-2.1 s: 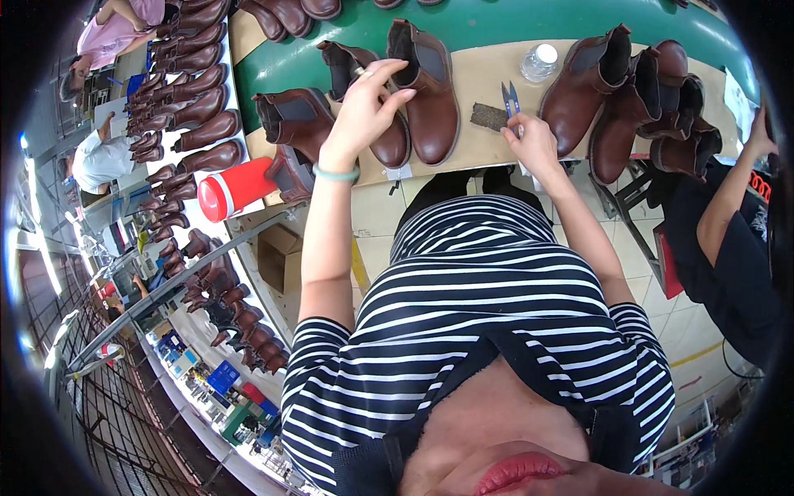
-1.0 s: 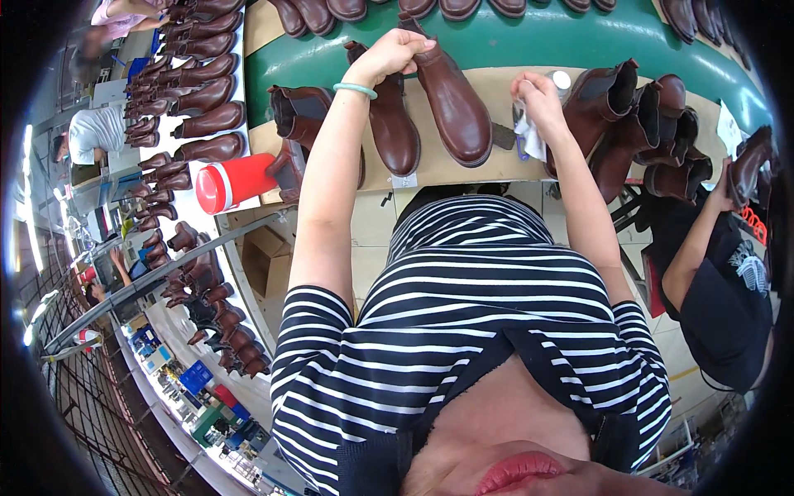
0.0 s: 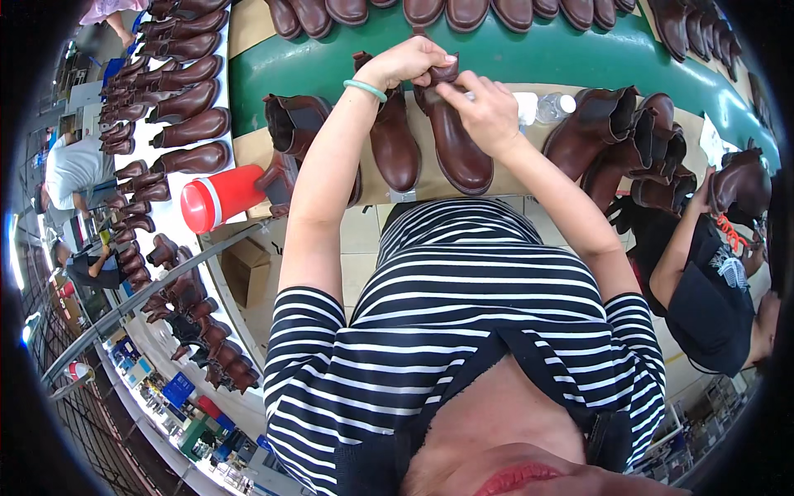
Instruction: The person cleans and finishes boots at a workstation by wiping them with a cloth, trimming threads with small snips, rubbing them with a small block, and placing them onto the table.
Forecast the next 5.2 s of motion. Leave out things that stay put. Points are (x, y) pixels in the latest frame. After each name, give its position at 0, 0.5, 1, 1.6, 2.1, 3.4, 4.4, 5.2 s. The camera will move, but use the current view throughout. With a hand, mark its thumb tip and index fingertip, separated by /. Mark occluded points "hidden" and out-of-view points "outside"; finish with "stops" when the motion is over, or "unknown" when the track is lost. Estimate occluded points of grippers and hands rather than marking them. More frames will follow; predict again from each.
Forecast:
brown leather ankle boot: (457, 134) (461, 129) (464, 131) (466, 133) (448, 106) (447, 122) stops
brown leather ankle boot: (393, 139) (393, 139) (393, 139) (393, 139) (393, 139) (393, 139) (401, 103) (390, 95)
white cloth: (525, 108) (564, 112) (538, 117) (544, 123) (528, 178) (533, 179) (519, 115) (467, 86)
small dark rubbing block: (434, 94) (492, 74) (455, 91) (462, 91) (524, 124) (514, 131) stops
left hand: (451, 58)/(449, 71) (458, 60)/(455, 74) (465, 64)/(457, 77) (468, 64)/(460, 77) (419, 99)/(414, 101) (363, 113)/(351, 109) (464, 146)/(421, 101) (433, 134)/(420, 103)
right hand: (468, 93)/(453, 84) (497, 87)/(488, 76) (478, 98)/(466, 88) (489, 97)/(480, 85) (524, 132)/(525, 121) (521, 143)/(527, 128) (514, 86)/(499, 75) (429, 69)/(424, 64)

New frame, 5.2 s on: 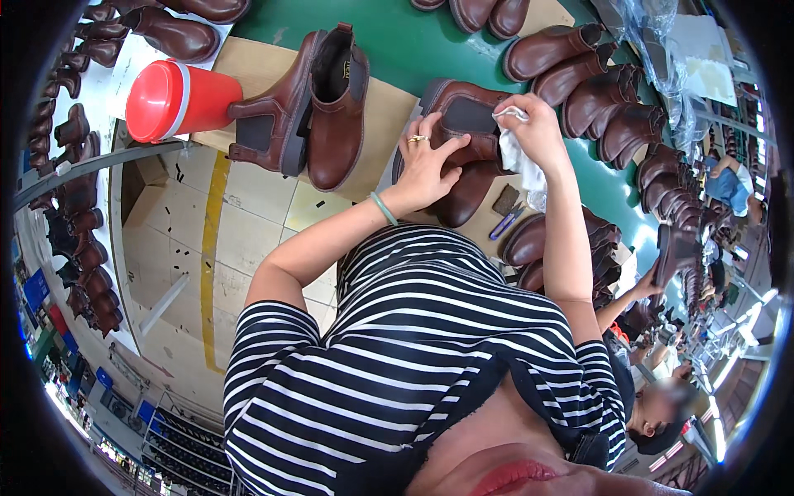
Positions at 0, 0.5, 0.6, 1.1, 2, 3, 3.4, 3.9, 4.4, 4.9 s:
brown leather ankle boot: (475, 182) (475, 182) (475, 182) (475, 182) (475, 182) (489, 160) (491, 147) (492, 136) outside outside
brown leather ankle boot: (457, 118) (451, 112) (454, 110) (425, 135) (450, 152) (449, 146) (447, 139) (446, 133) outside outside
white cloth: (521, 159) (492, 117) (480, 112) (571, 220) (516, 217) hidden hidden hidden (487, 3) outside
left hand: (454, 170)/(467, 139) (452, 170)/(475, 143) (453, 171)/(476, 144) (405, 163)/(402, 118) (366, 188)/(372, 172) (448, 109)/(462, 96) (455, 93)/(468, 73) outside outside unknown
right hand: (502, 121)/(498, 112) (493, 112)/(489, 107) (490, 110)/(488, 107) (566, 197)/(562, 193) (490, 193)/(509, 143) (465, 188)/(475, 150) (463, 184)/(471, 148) (461, 158)/(477, 155) outside outside

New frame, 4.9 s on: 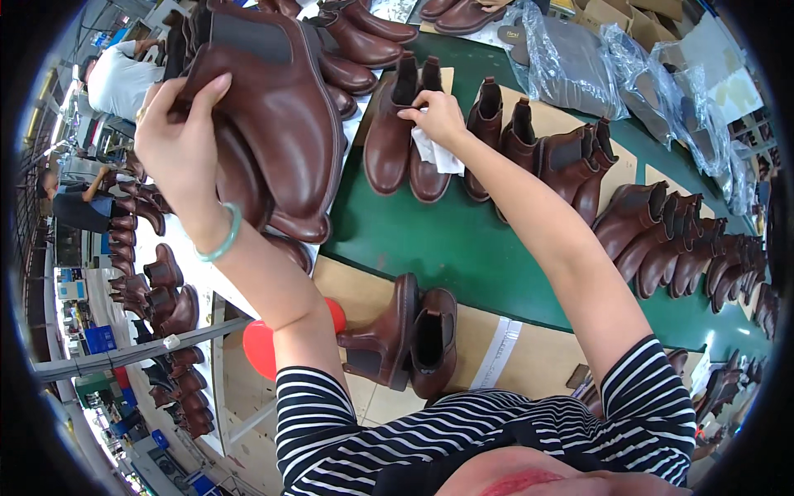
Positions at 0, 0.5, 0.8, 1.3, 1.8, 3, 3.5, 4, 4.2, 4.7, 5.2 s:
brown leather ankle boot: (390, 134) (410, 152) (420, 162) stops
brown leather ankle boot: (236, 161) (355, 217) (492, 311) (520, 357) (513, 370) stops
brown leather ankle boot: (279, 118) (421, 188) (566, 292) (559, 364) (545, 371) (554, 387) stops
white cloth: (435, 149) (552, 238) (602, 363) (582, 409) (595, 374) (572, 355) (609, 395) (566, 410) (573, 386) (580, 410) (580, 419)
blue thread snips: (583, 388) (583, 388) (583, 388) (583, 388) (583, 388) (583, 388) (583, 388) (584, 377) (587, 372) (585, 370) (578, 378)
left hand: (220, 85)/(199, 92) (408, 170)/(381, 154) (587, 303)/(570, 293) (562, 394)/(557, 386) (591, 335)/(598, 324) (571, 323)/(576, 320) (558, 320)/(565, 300) (533, 346)/(531, 340) (536, 354)/(535, 347) (560, 334)/(555, 325) (566, 343)/(568, 337)
right hand: (400, 120)/(414, 113) (553, 205)/(542, 188) (614, 345)/(615, 326) (593, 390)/(592, 383) (608, 352)/(609, 344) (588, 331)/(592, 323) (619, 372)/(620, 365) (570, 395)/(568, 389) (569, 386)/(573, 377) (565, 383)/(568, 379) (573, 388)/(578, 383)

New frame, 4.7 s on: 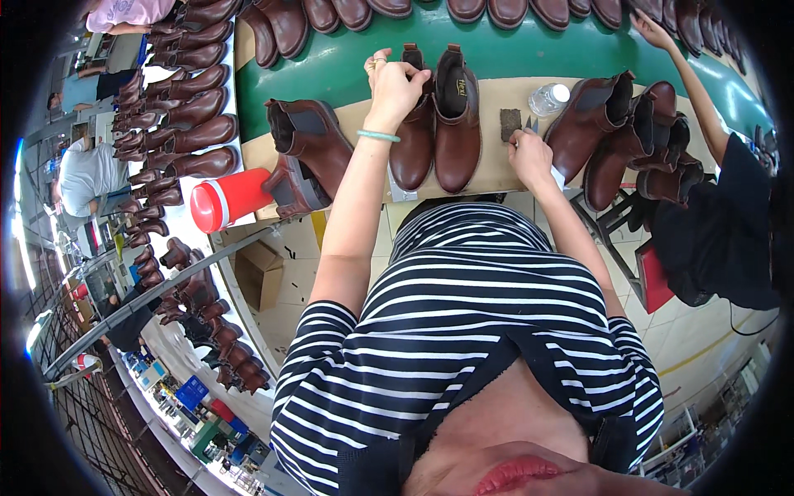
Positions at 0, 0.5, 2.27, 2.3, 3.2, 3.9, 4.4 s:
white cloth: (557, 179) (564, 190) (566, 91) (566, 90) (568, 85) (563, 71) (560, 63)
blue thread snips: (531, 126) (529, 139) (474, 85) stops
left hand: (427, 74)/(417, 71) (431, 76)/(430, 70) (463, 93)/(454, 63) (462, 92)/(453, 63) unknown
right hand: (512, 147)/(515, 143) (528, 151)/(534, 146) (484, 93)/(483, 77) (484, 92)/(483, 77) (495, 94)/(495, 91) stops

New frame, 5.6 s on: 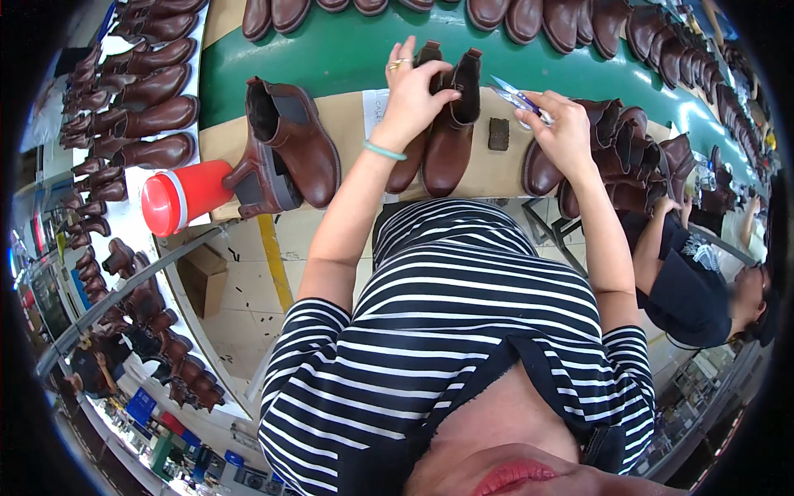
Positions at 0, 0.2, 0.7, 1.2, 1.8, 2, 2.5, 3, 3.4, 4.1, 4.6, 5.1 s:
brown leather ankle boot: (407, 155) (408, 134) (405, 134) (410, 147) (410, 155) (410, 155) (407, 155) (408, 153) (406, 155) (412, 131) (419, 133) (423, 132)
white cloth: (543, 118) (549, 129) (536, 138) (558, 108) (559, 96) (562, 93) (563, 91) (564, 94) (522, 113) (516, 156) (533, 200) (508, 159)
blue thread snips: (517, 98) (519, 108) (510, 120) (461, 88) (462, 89) (465, 90) (468, 91) (470, 91) (498, 68) (505, 139) (488, 146) (491, 141)
left hand: (453, 96)/(446, 67) (424, 107)/(422, 78) (419, 94)/(416, 82) (435, 98)/(427, 93) (445, 100)/(438, 96) (448, 100)/(440, 95) (450, 100)/(442, 97) (450, 100)/(442, 96) (446, 99)/(439, 95) (424, 124)/(425, 103) (423, 104)/(420, 102) (420, 112)/(418, 108)
right hand: (521, 113)/(526, 98) (522, 123)/(528, 107) (513, 133)/(519, 118) (476, 99)/(481, 90) (484, 101)/(484, 95) (488, 101)/(487, 96) (493, 100)/(493, 96) (495, 102)/(494, 97) (503, 80)/(508, 74) (499, 148)/(510, 144) (494, 161)/(502, 146) (498, 157)/(499, 152)

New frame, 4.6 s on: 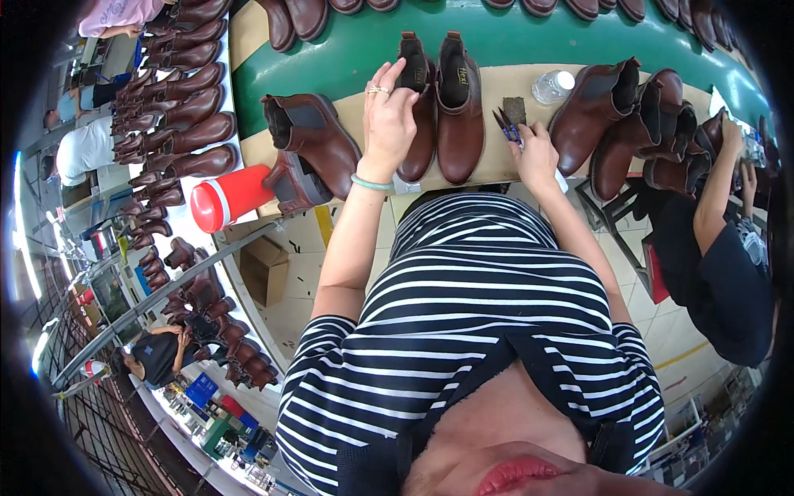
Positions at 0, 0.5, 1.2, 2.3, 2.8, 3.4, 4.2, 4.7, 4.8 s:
brown leather ankle boot: (417, 124) (420, 122) (400, 127) (409, 132) (411, 130) (412, 134) (391, 140) stops
white cloth: (560, 181) (524, 140) (520, 85) hidden hidden hidden (543, 191) (522, 176) (521, 177)
small dark rubbing block: (514, 110) (514, 110) (492, 63) (363, 54) (366, 77) (358, 88) (528, 140) (521, 124) (521, 124)
left hand: (415, 95)/(412, 94) (414, 103)/(411, 100) (381, 105)/(379, 94) (380, 100)/(378, 79) (383, 100)/(383, 76) (381, 99)/(381, 78) (390, 90)/(380, 77) (463, 67)/(444, 56) (458, 71)/(445, 57)
right hand: (514, 142)/(522, 126) (512, 138)/(514, 133) (495, 73)/(495, 59) (377, 59)/(358, 56) (387, 69)/(369, 61) (382, 68)/(363, 61) (527, 150)/(530, 139) (520, 134)/(529, 120) (520, 134)/(528, 121)

